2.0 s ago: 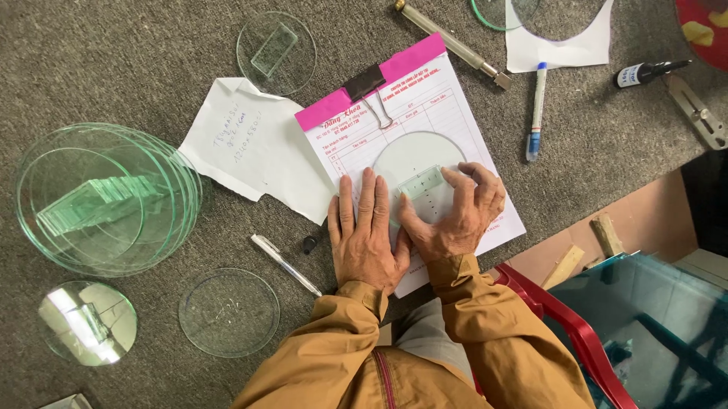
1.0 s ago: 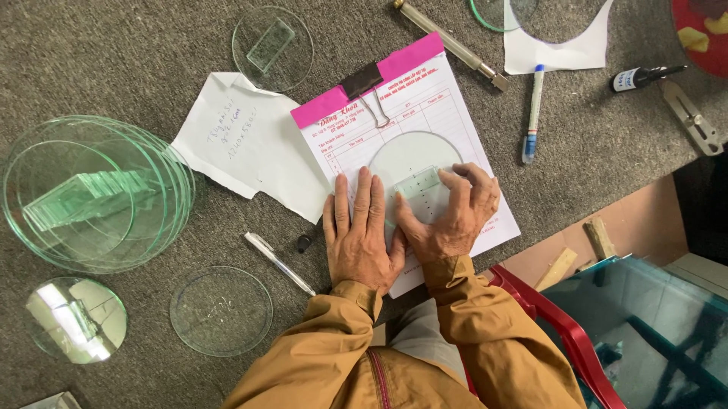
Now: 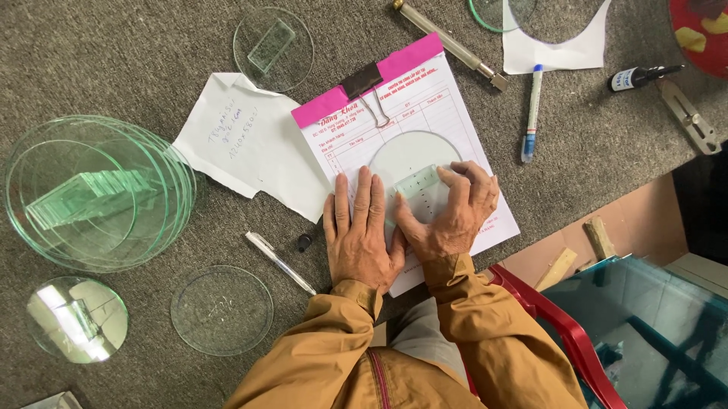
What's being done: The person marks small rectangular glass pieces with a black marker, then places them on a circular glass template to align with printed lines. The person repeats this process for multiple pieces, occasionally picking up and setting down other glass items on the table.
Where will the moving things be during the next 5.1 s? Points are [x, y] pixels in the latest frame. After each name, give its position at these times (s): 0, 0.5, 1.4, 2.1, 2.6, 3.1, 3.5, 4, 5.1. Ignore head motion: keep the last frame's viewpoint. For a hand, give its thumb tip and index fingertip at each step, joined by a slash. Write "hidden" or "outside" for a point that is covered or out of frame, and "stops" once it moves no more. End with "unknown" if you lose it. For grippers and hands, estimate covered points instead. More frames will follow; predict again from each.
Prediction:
left hand: [397, 229]/[376, 176] [401, 224]/[377, 177] [402, 224]/[378, 177] [403, 231]/[378, 185] [429, 192]/[416, 169] [432, 190]/[421, 174] [432, 191]/[420, 173] [426, 193]/[413, 177] [427, 191]/[413, 178]
right hand: [398, 191]/[439, 172] [395, 193]/[444, 176] [398, 194]/[445, 175] [514, 264]/[539, 257] [558, 173]/[595, 178] [561, 174]/[596, 177] stops

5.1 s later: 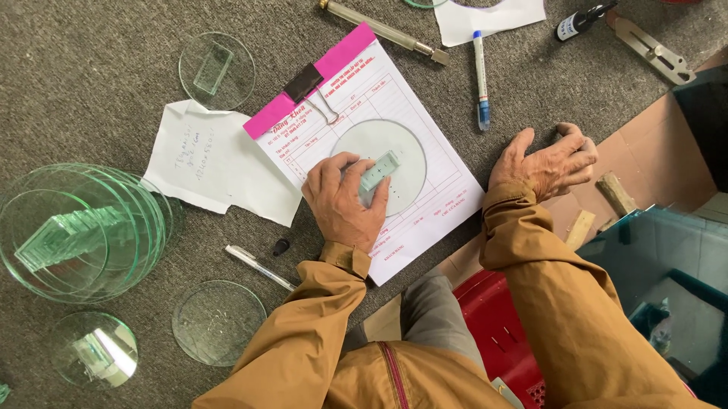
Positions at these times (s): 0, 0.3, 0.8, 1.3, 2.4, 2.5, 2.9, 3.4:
left hand: [386, 176]/[371, 165] [386, 176]/[371, 165] [387, 176]/[371, 166] [386, 175]/[372, 166] [387, 175]/[373, 166] [388, 174]/[374, 165] [391, 176]/[373, 165] [390, 184]/[356, 154]

